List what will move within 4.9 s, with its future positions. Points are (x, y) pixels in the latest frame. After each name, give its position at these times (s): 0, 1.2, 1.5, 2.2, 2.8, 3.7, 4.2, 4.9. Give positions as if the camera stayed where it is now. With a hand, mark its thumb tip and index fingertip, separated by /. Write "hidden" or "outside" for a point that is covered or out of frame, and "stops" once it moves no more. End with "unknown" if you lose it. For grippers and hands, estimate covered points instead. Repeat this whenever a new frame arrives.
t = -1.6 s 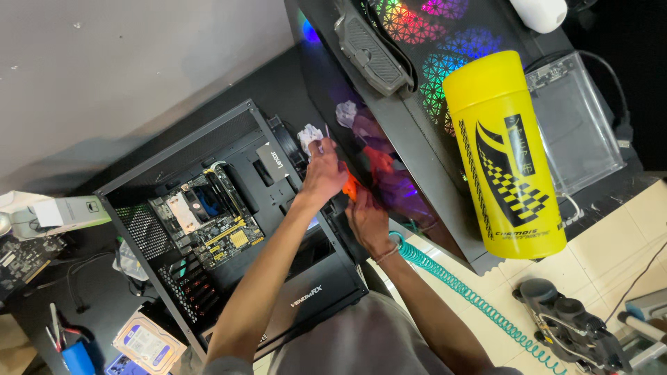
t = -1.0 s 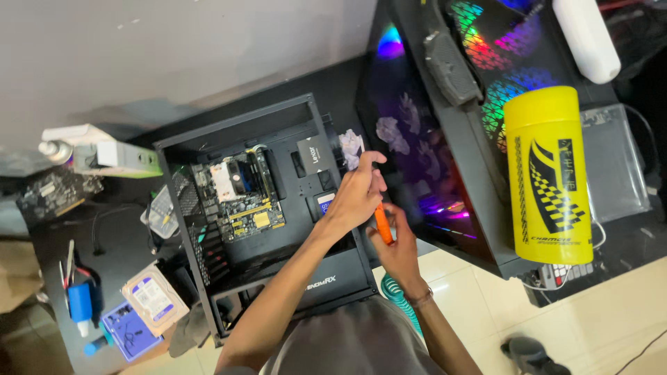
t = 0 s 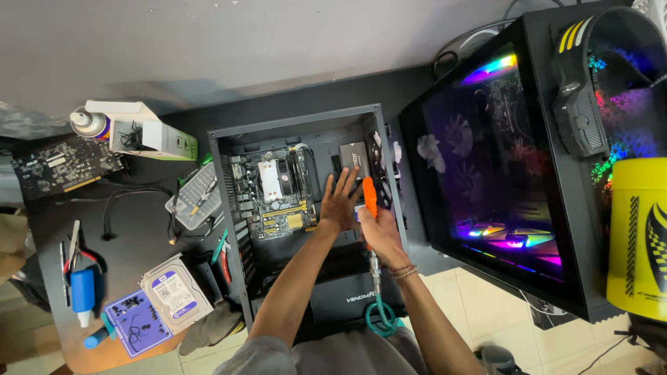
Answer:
orange air blow gun: (370, 198) (399, 277) (388, 239) (349, 222) (318, 197) (349, 192) (362, 186) (358, 193)
left hand: (364, 225)/(364, 182) (365, 225)/(362, 175) (366, 230)/(362, 179) (340, 200)/(338, 176) (282, 210)/(278, 198) (269, 188)/(265, 166) (303, 190)/(305, 170) (305, 201)/(309, 183)
right hand: (360, 212)/(359, 222) (385, 284)/(395, 298) (364, 250)/(371, 254) (329, 237)/(340, 239) (305, 214)/(309, 228) (335, 205)/(333, 210) (350, 197)/(346, 200) (343, 204)/(347, 209)

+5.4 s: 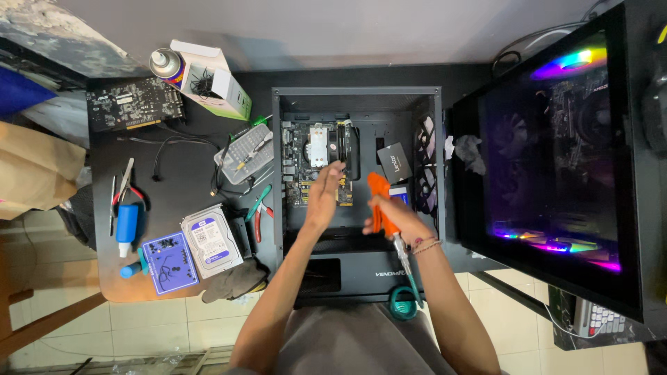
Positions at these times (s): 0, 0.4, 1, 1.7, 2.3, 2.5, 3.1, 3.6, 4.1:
orange air blow gun: (380, 198) (372, 195) (402, 233) (390, 299) (422, 325) (474, 317) (373, 291) (345, 294) (361, 287)
left hand: (331, 167)/(342, 160) (304, 165)/(303, 156) (321, 177)/(326, 168) (312, 223)/(345, 234) (333, 226)/(360, 245) (314, 233)/(348, 241) (247, 255)/(292, 239) (230, 265)/(276, 240) (250, 266)/(292, 243)
right hand: (368, 199)/(372, 207) (356, 207)/(361, 210) (394, 248)/(403, 251) (401, 314)/(413, 317) (434, 346)/(456, 351) (474, 337)/(495, 353) (383, 313)/(402, 308) (360, 310)/(371, 293) (376, 304)/(388, 285)

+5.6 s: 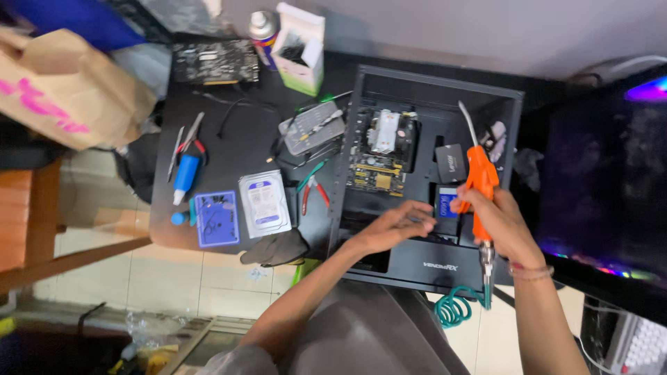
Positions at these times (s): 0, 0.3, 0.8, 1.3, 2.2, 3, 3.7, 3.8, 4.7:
orange air blow gun: (480, 185) (526, 196) (526, 241) (523, 239) (473, 207) (475, 213) (490, 198) (495, 201) (499, 217)
left hand: (429, 231)/(432, 210) (470, 241)/(471, 223) (524, 254)/(508, 249) (521, 250)/(495, 236) (482, 237)/(472, 222) (479, 240)/(471, 222) (497, 235)/(498, 215) (501, 235)/(501, 216) (550, 289)/(551, 274)
right hand: (457, 191)/(454, 196) (512, 209)/(520, 210) (504, 262)/(517, 254) (497, 270)/(510, 240) (446, 265)/(459, 251) (452, 265)/(462, 252) (450, 253)/(459, 245) (451, 257)/(459, 249) (535, 282)/(527, 271)

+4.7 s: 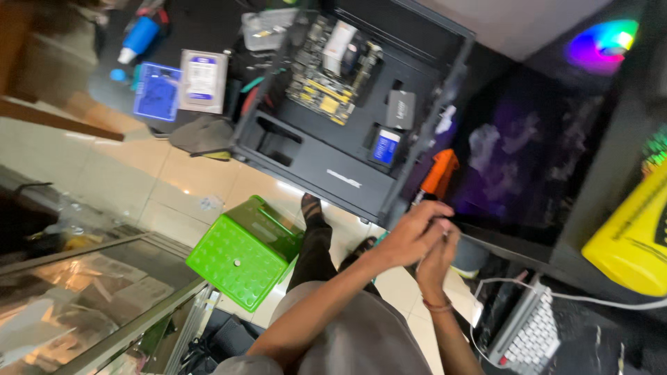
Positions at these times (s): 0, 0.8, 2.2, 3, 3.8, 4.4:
left hand: (444, 221)/(451, 209) (166, 166)/(180, 163) (37, 79)/(42, 78) outside outside outside/(2, 134)
right hand: (442, 231)/(440, 223) (289, 142)/(284, 135) (124, 54)/(124, 51) (81, 31)/(81, 36) outside (34, 106)/(38, 108)

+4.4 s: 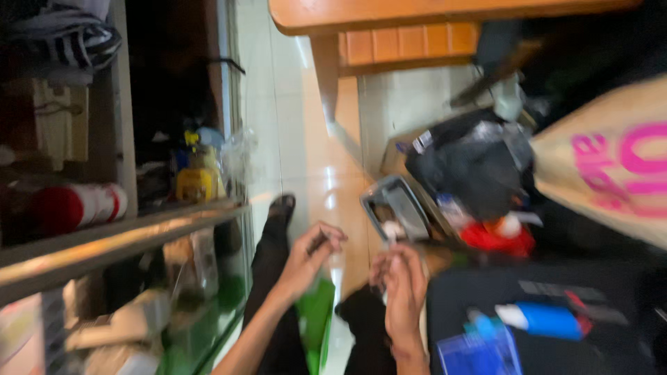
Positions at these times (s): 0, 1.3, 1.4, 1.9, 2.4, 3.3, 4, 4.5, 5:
crumpled white tissue: (310, 249) (310, 249) (310, 249) (310, 249) (310, 249) (318, 260) (390, 208) stops
left hand: (336, 240)/(340, 242) (328, 223)/(324, 197) (323, 220)/(319, 194) (309, 216)/(307, 197) (294, 242)/(295, 228) (311, 264)/(316, 260) (378, 224)/(386, 216) (375, 236)/(377, 226) (357, 295)/(364, 284)
right hand: (395, 260)/(391, 252) (343, 220)/(359, 200) (343, 216)/(358, 198) (331, 211)/(345, 193) (315, 239)/(314, 233) (315, 258)/(322, 257) (389, 226)/(401, 215) (373, 271)/(367, 265) (376, 323)/(376, 312)

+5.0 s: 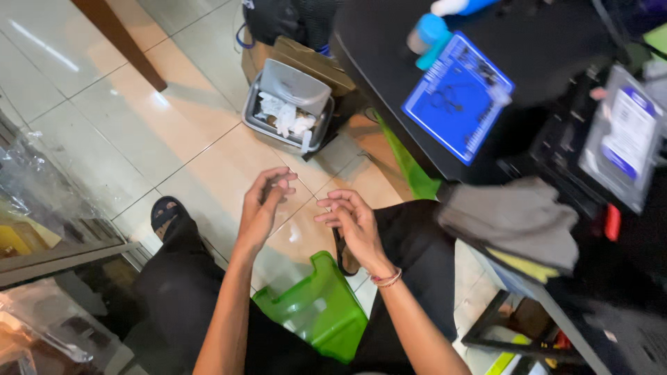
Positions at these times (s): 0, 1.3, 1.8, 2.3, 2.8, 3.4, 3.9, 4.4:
small screw: hidden hidden hidden hidden hidden hidden (508, 88) (528, 105)
left hand: (284, 182)/(287, 170) (365, 243)/(366, 226) (326, 254)/(329, 237) (299, 254)/(302, 274) (425, 179)/(423, 169) (433, 72)/(435, 58) (435, 78)/(437, 61) (470, 86)/(475, 72)
right hand: (337, 205)/(330, 196) (387, 283)/(378, 268) (373, 279)/(368, 257) (368, 250)/(357, 274) (485, 216)/(500, 181) (458, 118)/(458, 107) (511, 97)/(513, 97) (516, 106)/(533, 109)

